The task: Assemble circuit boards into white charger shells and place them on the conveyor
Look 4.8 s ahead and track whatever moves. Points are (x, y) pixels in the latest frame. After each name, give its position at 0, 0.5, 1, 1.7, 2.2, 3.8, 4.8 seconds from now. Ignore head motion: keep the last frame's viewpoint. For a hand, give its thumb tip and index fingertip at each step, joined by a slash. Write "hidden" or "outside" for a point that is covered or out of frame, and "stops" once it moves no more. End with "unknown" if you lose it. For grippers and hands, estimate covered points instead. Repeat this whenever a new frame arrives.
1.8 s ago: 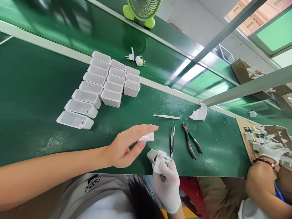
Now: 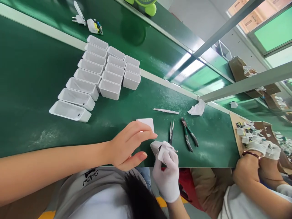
white charger with plug cap: (161, 151) (163, 148) (167, 158) (167, 149) (171, 148) (183, 161) (187, 38)
circuit board with white plug cap: (234, 105) (234, 105) (234, 105) (234, 105) (234, 105) (234, 105) (198, 78)
left hand: (146, 158)/(159, 138) (148, 153)/(158, 140) (156, 181)/(164, 144) (155, 174)/(161, 134) (147, 168)/(153, 137) (142, 176)/(153, 144) unknown
right hand: (163, 157)/(158, 157) (162, 154)/(162, 151) (165, 153)/(158, 141) (155, 159)/(170, 155) (153, 155)/(164, 152) (158, 155)/(158, 151) (187, 76)/(189, 78)

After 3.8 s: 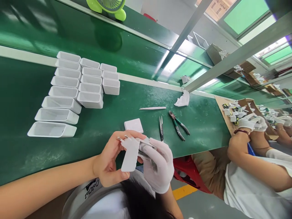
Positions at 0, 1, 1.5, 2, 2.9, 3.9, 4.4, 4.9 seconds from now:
white charger shell: (52, 130) (52, 130) (77, 127) (125, 104) hidden hidden hidden hidden
circuit board with white plug cap: (185, 80) (174, 73) (173, 87) (163, 93) hidden hidden hidden hidden
right hand: (147, 152)/(143, 148) (166, 72)/(169, 73) (177, 77)/(178, 78) (159, 91)/(162, 90) unknown

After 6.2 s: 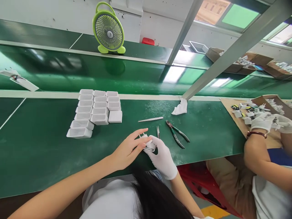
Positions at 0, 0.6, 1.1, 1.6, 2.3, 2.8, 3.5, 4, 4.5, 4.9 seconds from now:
white charger shell: (150, 147) (149, 147) (145, 145) (143, 145) (140, 145) (129, 143) (132, 142) (131, 141) (128, 144) (129, 143)
circuit board with white plug cap: (147, 141) (149, 145) (151, 148) (150, 145) (149, 141) hidden hidden (123, 143) (117, 147) (118, 147)
left hand: (144, 143)/(153, 139) (151, 155)/(144, 150) (142, 151)/(141, 129) (121, 130)/(123, 118) (131, 145)/(134, 126) (134, 160)/(131, 128) (134, 158)/(131, 128) (130, 151)/(127, 131) (119, 160)/(121, 135) (120, 159)/(122, 135)
right hand: (147, 147)/(149, 137) (149, 150)/(150, 139) (154, 152)/(147, 148) unknown

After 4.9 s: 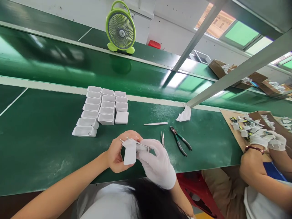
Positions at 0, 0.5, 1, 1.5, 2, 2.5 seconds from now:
white charger shell: (141, 148) (142, 148) (142, 145) (149, 145) (146, 139) (159, 89)
circuit board with white plug cap: (130, 151) (131, 148) (132, 142) (153, 129) hidden hidden
left hand: (133, 164)/(138, 140) (133, 160)/(138, 141) (134, 153)/(138, 138) (143, 166)/(140, 133) (140, 157)/(138, 130) (128, 127)/(129, 121)
right hand: (141, 154)/(136, 156) (142, 154)/(138, 150) (141, 152)/(135, 145) (158, 141)/(148, 134) (150, 141)/(139, 136) (157, 88)/(160, 89)

